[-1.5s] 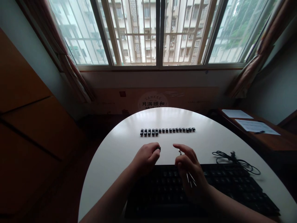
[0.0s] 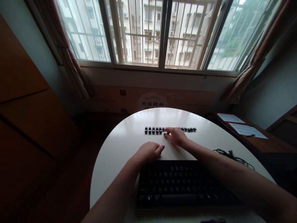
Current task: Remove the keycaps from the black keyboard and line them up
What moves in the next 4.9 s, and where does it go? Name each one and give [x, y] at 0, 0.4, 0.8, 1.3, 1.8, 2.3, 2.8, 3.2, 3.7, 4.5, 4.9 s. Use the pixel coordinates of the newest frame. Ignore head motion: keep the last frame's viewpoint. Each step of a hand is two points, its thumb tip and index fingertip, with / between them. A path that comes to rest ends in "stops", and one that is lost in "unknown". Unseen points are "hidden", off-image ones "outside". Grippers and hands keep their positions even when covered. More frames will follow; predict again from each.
wire keycap puller: hidden hidden hidden [192, 150] [187, 157] [184, 158] [183, 163] [190, 157] [193, 159] [193, 165] hidden
black keycap: hidden hidden hidden hidden hidden hidden hidden [175, 156] [171, 150] [181, 156] [175, 141]
left hand: [165, 147]/[159, 157] [165, 147]/[160, 156] [166, 149]/[161, 155] [167, 153]/[163, 158] [170, 158]/[167, 160] [170, 157]/[166, 160] [170, 156]/[164, 159] [172, 149]/[166, 158] [172, 148]/[169, 156] [184, 156]/[181, 164] [162, 141]/[159, 150]
right hand: [166, 135]/[164, 131] [165, 133]/[165, 133] [166, 132]/[165, 130] [191, 141]/[186, 149] [183, 159]/[181, 161] [180, 158]/[179, 163] [178, 167]/[178, 168] [187, 156]/[184, 157] [190, 158]/[186, 162] [186, 161]/[180, 155] [177, 143]/[176, 142]

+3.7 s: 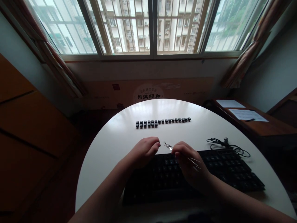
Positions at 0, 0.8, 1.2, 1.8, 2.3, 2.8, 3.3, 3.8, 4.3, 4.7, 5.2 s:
wire keycap puller: [179, 154] [180, 161] hidden hidden hidden [185, 134] [178, 154] [180, 152] [175, 157] [178, 159] [181, 158]
black keycap: [159, 145] [168, 151] [167, 134] [160, 126] stops
left hand: [160, 143]/[157, 151] [171, 152]/[168, 160] [151, 135]/[148, 145] [149, 134]/[146, 144] [150, 134]/[146, 144] [154, 141]/[148, 149] [161, 152]/[158, 154] [162, 152]/[158, 154] [162, 151]/[158, 154] [162, 151]/[158, 154] [168, 152]/[162, 157]
right hand: [176, 153]/[173, 158] [173, 156]/[166, 151] [168, 136]/[167, 135] [161, 127]/[159, 123] [161, 126]/[159, 124] [186, 123]/[174, 132] [176, 155]/[172, 155] [179, 146]/[177, 154] [167, 158]/[170, 163] [171, 157]/[172, 164] [179, 158]/[175, 161]

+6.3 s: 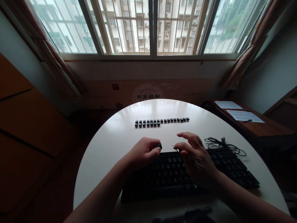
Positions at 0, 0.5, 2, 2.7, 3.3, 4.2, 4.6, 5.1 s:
wire keycap puller: [186, 155] [180, 166] hidden [192, 140] [183, 148] [179, 154] [181, 154] [182, 159]
black keycap: [159, 147] [166, 155] [163, 125] stops
left hand: [160, 151]/[156, 156] [169, 159]/[170, 163] [157, 148]/[152, 151] [156, 150]/[153, 153] [160, 154]/[155, 155] [159, 156]/[156, 155] [160, 155]/[156, 155] [167, 152]/[165, 153]
right hand: [182, 150]/[176, 150] [172, 160]/[165, 154] [163, 125]/[163, 124] [194, 126]/[182, 138] [176, 150]/[176, 153] [171, 158]/[174, 160] [173, 157]/[175, 159] [180, 161]/[175, 162]

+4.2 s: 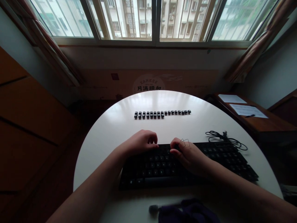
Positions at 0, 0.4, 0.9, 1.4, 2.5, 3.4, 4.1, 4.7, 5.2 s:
wire keycap puller: [178, 146] [180, 146] [182, 151] [190, 149] hidden hidden hidden [184, 139] [188, 143]
black keycap: hidden hidden [162, 139] [162, 139] [169, 131] [167, 117] stops
left hand: [158, 147]/[155, 146] [158, 146]/[155, 147] [166, 144]/[163, 145] [165, 141]/[163, 145] [155, 130]/[153, 141] [153, 132]/[147, 143] [153, 133]/[145, 143] [157, 143]/[152, 147] [157, 147]/[153, 147]
right hand: [169, 150]/[173, 152] [172, 149]/[173, 151] [179, 153]/[173, 154] [191, 149]/[180, 150] [170, 134]/[168, 132] [167, 119]/[167, 117] [169, 113]/[169, 114] [180, 141]/[177, 138] [181, 144]/[180, 146]

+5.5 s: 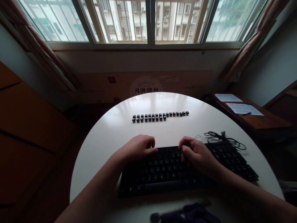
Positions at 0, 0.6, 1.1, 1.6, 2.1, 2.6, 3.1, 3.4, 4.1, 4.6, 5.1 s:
wire keycap puller: [188, 146] [187, 148] [185, 149] [186, 151] [187, 154] [191, 163] [189, 168] [186, 167] hidden hidden hidden
black keycap: hidden hidden hidden [174, 155] [166, 151] [169, 151] [172, 155] [172, 154] [172, 122] [169, 119] [168, 118]
left hand: [157, 151]/[153, 151] [157, 151]/[153, 151] [157, 151]/[153, 151] [156, 151]/[153, 151] [163, 150]/[162, 147] [168, 154]/[163, 157] [175, 157]/[172, 162] [174, 157]/[171, 161] [152, 137]/[147, 141] [152, 137]/[149, 140] [152, 139]/[149, 143]
right hand: [180, 148]/[179, 149] [180, 151]/[179, 153] [177, 151]/[176, 154] [180, 151]/[178, 155] [180, 154]/[179, 159] [185, 159]/[181, 165] [181, 160]/[174, 156] [176, 159]/[170, 154] [172, 122]/[171, 121] [170, 119]/[168, 118] [169, 117]/[168, 115]

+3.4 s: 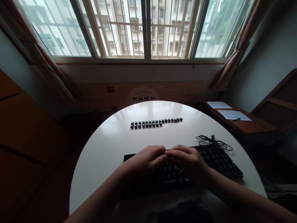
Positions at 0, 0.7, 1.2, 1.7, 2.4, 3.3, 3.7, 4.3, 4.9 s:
wire keycap puller: [179, 165] hidden hidden hidden [185, 147] [185, 148] [185, 151] [186, 154] [185, 161]
black keycap: [167, 154] [167, 128] [165, 125] stops
left hand: [168, 157]/[166, 162] [149, 141]/[145, 146] [149, 141]/[147, 144] [149, 143]/[147, 147] [157, 156]/[151, 157] [157, 154]/[152, 154] [157, 154]/[152, 154] [159, 151]/[156, 152] [166, 154]/[164, 158]
right hand: [170, 159]/[165, 154] [167, 128]/[167, 127] [166, 125]/[164, 124] [165, 123]/[164, 121] [178, 144]/[181, 150] [181, 148]/[184, 154] [181, 150]/[183, 157] [183, 151]/[184, 160] [183, 165]/[178, 168]

